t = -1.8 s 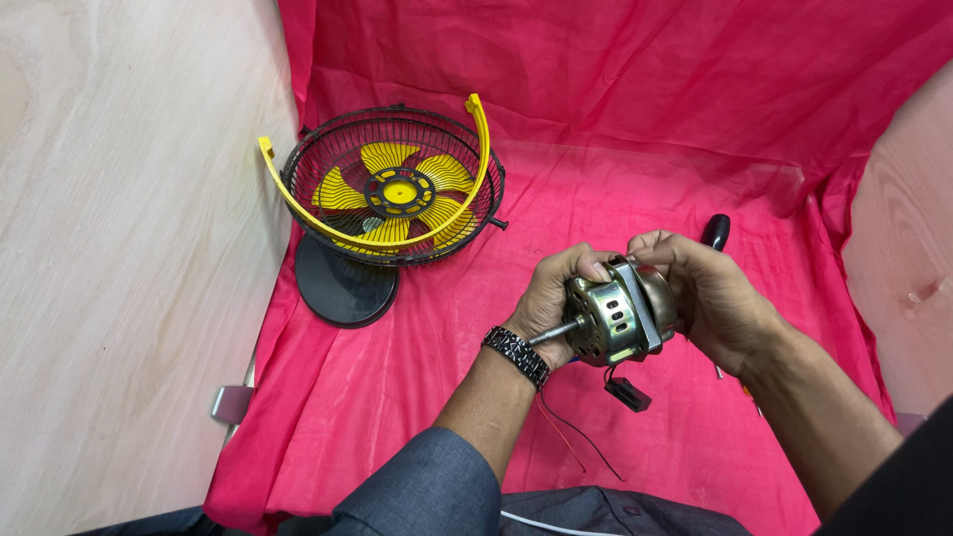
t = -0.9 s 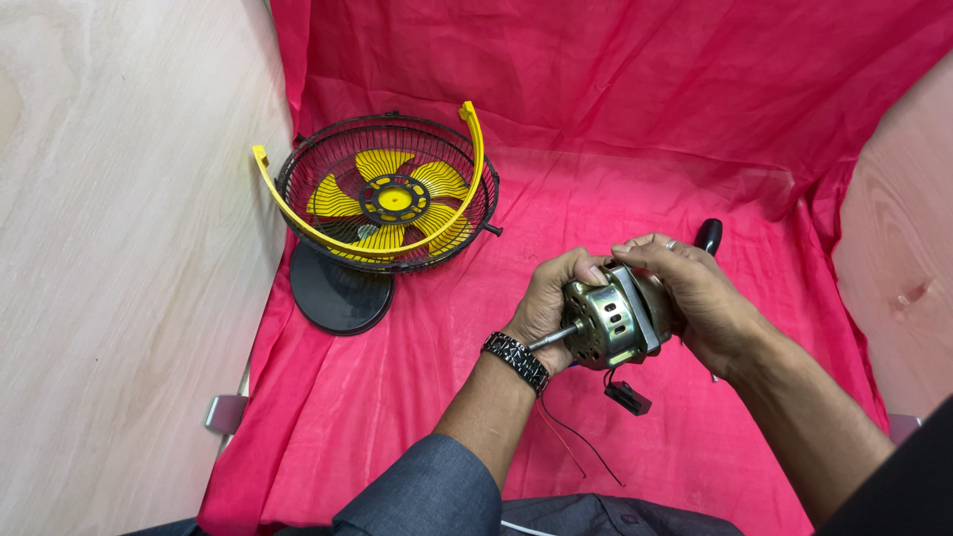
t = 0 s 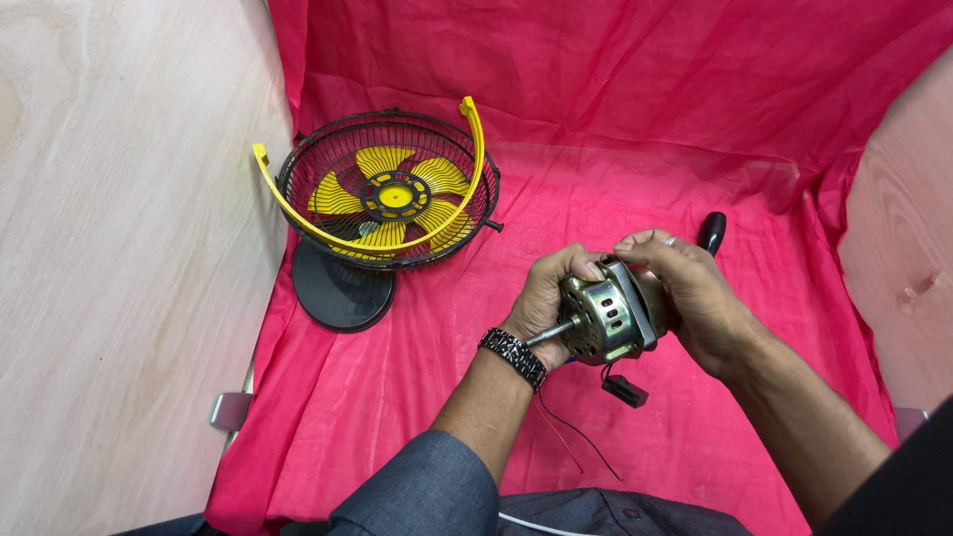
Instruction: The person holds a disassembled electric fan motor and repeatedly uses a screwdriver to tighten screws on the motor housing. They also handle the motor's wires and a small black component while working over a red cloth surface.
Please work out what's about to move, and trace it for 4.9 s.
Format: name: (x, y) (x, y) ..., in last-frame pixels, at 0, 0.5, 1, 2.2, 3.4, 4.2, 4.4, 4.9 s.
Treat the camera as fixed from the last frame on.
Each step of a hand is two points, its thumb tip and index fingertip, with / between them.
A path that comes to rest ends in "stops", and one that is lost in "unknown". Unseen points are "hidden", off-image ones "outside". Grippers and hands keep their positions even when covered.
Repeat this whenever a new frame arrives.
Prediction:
left hand: (593, 262)/(626, 264) (587, 269)/(624, 271) (588, 265)/(620, 270) (585, 257)/(623, 266) (589, 266)/(634, 260) (596, 268)/(650, 257) (594, 265)/(646, 257) (607, 249)/(627, 268)
right hand: (628, 246)/(619, 256) (628, 252)/(620, 262) (633, 258)/(621, 261) (625, 264)/(619, 248) (643, 246)/(632, 247) (651, 255)/(634, 245) (648, 254)/(631, 249) (666, 254)/(643, 239)

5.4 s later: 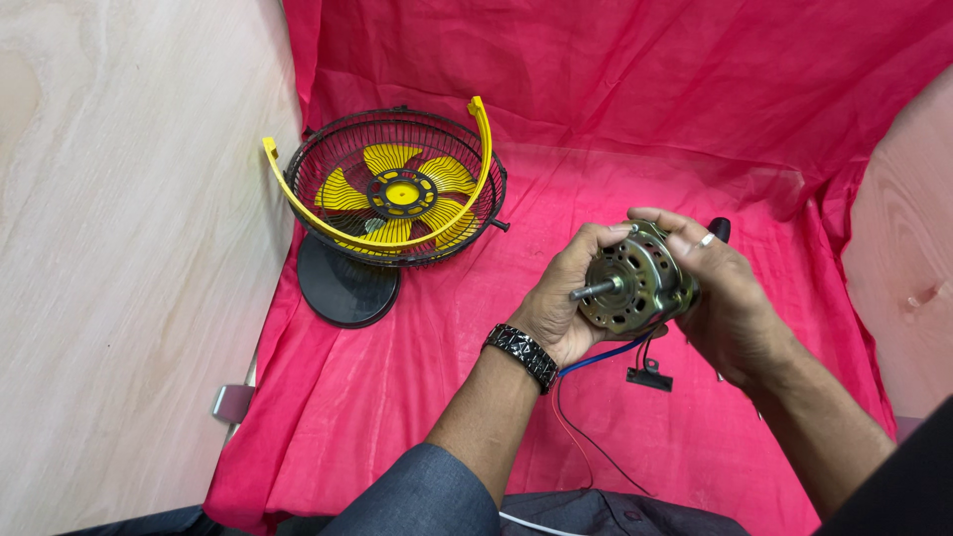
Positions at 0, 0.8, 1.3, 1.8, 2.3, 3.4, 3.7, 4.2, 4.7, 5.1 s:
metal fan motor with wires: (634, 283) (609, 301) (602, 293) (574, 311) (589, 293) (551, 268) stops
black-handled screwdriver: (718, 232) (718, 232) (718, 232) (729, 269) (775, 244) (706, 266) hidden (696, 296) (695, 294) hidden
left hand: (615, 222)/(654, 241) (603, 264)/(611, 255) (602, 255)/(591, 254) (596, 294)/(547, 271) (615, 283)/(569, 250) (578, 272)/(537, 238) (578, 270)/(542, 230) (582, 270)/(543, 227) stops
right hand: (679, 241)/(639, 220) (656, 264)/(626, 259) (694, 274)/(738, 255) (713, 277)/(750, 253) (743, 252)/(824, 196) (721, 270)/(747, 249) (701, 323)/(697, 287) (706, 321)/(704, 288) (709, 309)/(708, 286) (694, 328)/(713, 298)

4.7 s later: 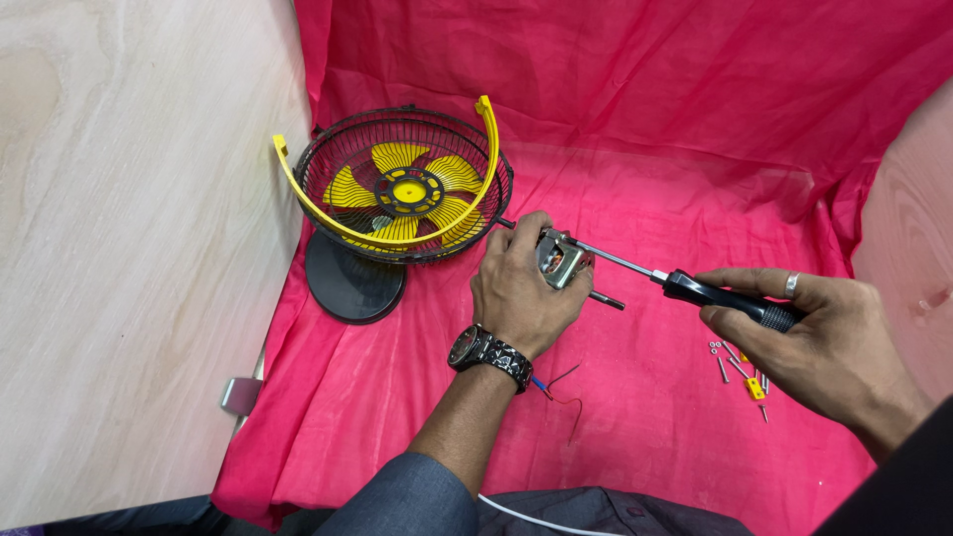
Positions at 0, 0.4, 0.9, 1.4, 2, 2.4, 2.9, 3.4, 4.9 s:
metal fan motor with wires: (558, 264) (557, 264) (560, 262) (560, 264) (562, 266) (564, 268) (559, 265) (561, 264) (561, 305)
black-handled screwdriver: (686, 287) (681, 290) (682, 285) (680, 288) (682, 289) (682, 297) (673, 293) (675, 299) (757, 288)
left hand: (584, 270)/(547, 221) (583, 271)/(544, 222) (584, 266)/(548, 218) (586, 270)/(547, 223) (585, 271)/(549, 223) (582, 278)/(555, 230) (576, 271)/(550, 229) (577, 271)/(552, 230) (580, 283)/(535, 262)
right hand: (716, 310)/(716, 287) (702, 330)/(721, 300) (702, 323)/(717, 302) (698, 325)/(719, 301) (697, 315)/(714, 292) (701, 304)/(690, 321) (680, 314)/(696, 297) (689, 296)/(696, 330) (744, 284)/(754, 317)

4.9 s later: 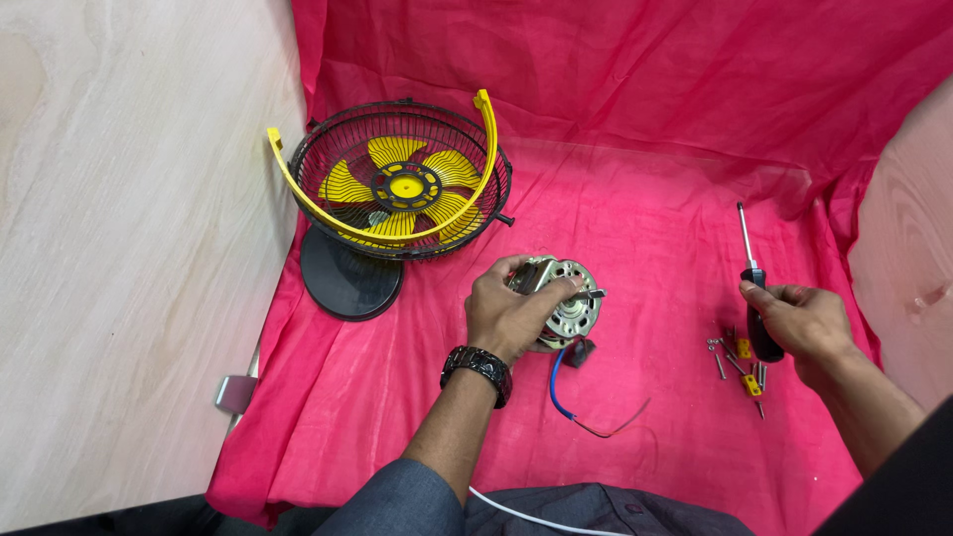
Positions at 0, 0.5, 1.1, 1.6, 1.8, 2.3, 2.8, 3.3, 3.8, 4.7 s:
metal fan motor with wires: (560, 302) (567, 299) (585, 295) (599, 302) (599, 313) (584, 281) (568, 264) (571, 274) (573, 275) (564, 272)
black-handled screwdriver: (755, 286) (778, 301) stops
long silver screw: (727, 347) (727, 347) (727, 347) (727, 347) (727, 347) (727, 347) (727, 347) hidden hidden (748, 312)
left hand: (580, 280)/(534, 259) (566, 269)/(555, 267) (580, 262)/(573, 256) (602, 267)/(599, 271) (610, 266)/(614, 287) (558, 223)/(594, 250) (517, 209)/(577, 228) (531, 220)/(580, 239) (534, 222)/(581, 242) (523, 219)/(572, 235)
right hand: (743, 282)/(751, 315) (765, 310)/(790, 316) (666, 280)/(645, 283) (625, 302)/(609, 311) (622, 310)/(610, 312) (659, 274)/(636, 285) (754, 356)/(760, 349) (726, 345)/(736, 346) (728, 347)/(742, 347) (749, 318)/(752, 308)

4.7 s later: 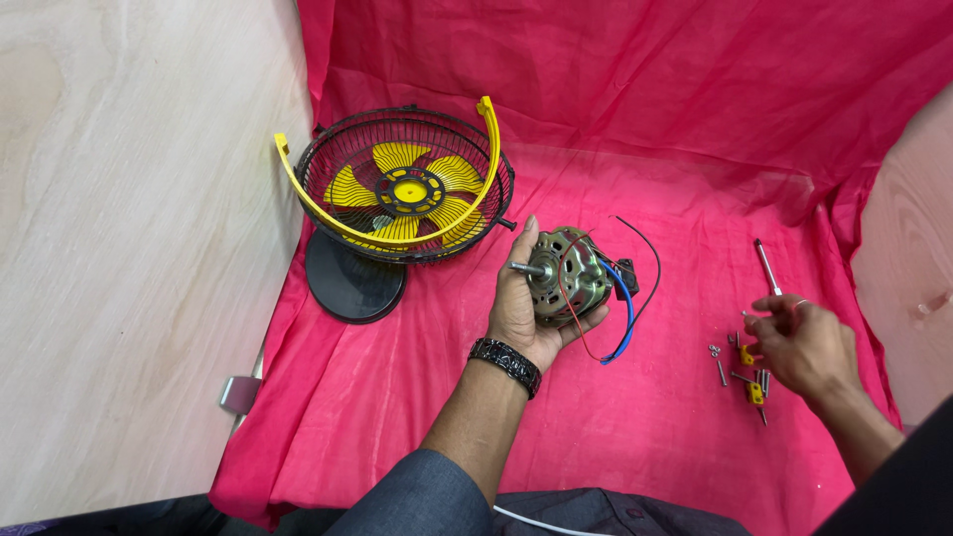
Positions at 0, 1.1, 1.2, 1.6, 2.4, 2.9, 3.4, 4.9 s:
metal fan motor with wires: (567, 275) (575, 275) (577, 275) (579, 275) (579, 270) (579, 273) (587, 288) (616, 277)
long silver screw: (750, 317) (617, 270) (617, 272) (618, 273) hidden hidden hidden hidden
left hand: (527, 223)/(575, 239) (544, 221)/(580, 248) (547, 222)/(583, 250) (550, 219)/(581, 252) (530, 224)/(572, 244) (526, 236)/(586, 246) (543, 263)/(597, 266) (606, 255)/(624, 262)
right hand: (751, 323)/(754, 313) (631, 283)/(633, 261) (632, 283)/(633, 264) (630, 280)/(635, 260) (657, 275)/(653, 261) (629, 281)/(632, 245) (659, 204)/(610, 214) (655, 165)/(611, 216)

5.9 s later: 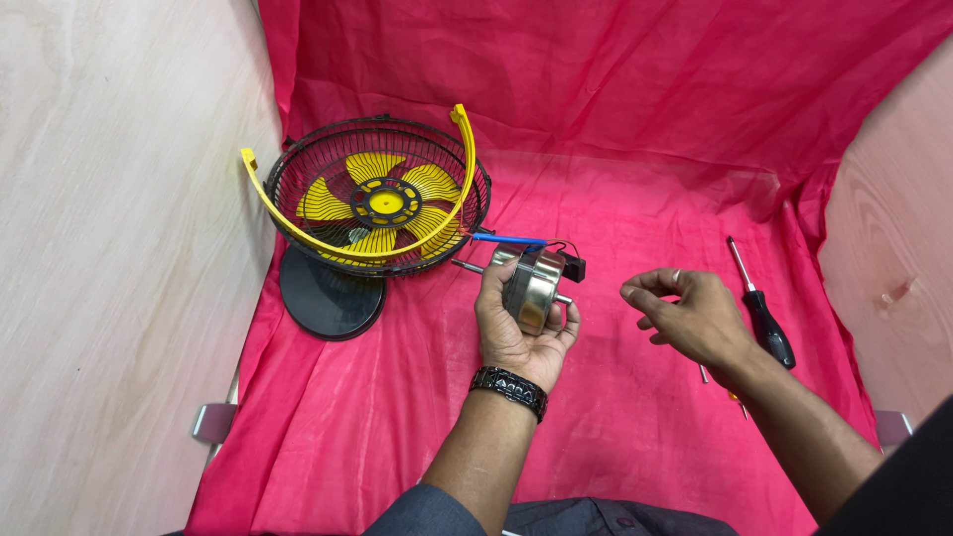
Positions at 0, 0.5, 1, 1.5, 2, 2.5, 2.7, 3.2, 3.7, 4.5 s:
metal fan motor with wires: (524, 286) (520, 288) (527, 295) (540, 296) (533, 293) (529, 292) (534, 301) (538, 307) stops
small silver nut: hidden (688, 346) (688, 346) (686, 336) (683, 326) (573, 296) (562, 289) (558, 294) stops
left hand: (506, 260)/(526, 266) (501, 265)/(518, 274) (509, 272)/(523, 284) (523, 273)/(539, 283) (512, 270)/(531, 282) (506, 271)/(527, 277) (521, 278)/(530, 283) (533, 279)/(526, 292) (534, 278)/(530, 288) (540, 280)/(535, 291)
right hand: (628, 291)/(630, 291) (712, 320)/(711, 316) (727, 346)/(735, 340) (694, 348)/(699, 343) (687, 326)/(693, 329) (589, 297)/(584, 285) (577, 294)/(574, 281) (573, 303)/(575, 287) (579, 303)/(579, 287) (578, 307)/(579, 294)

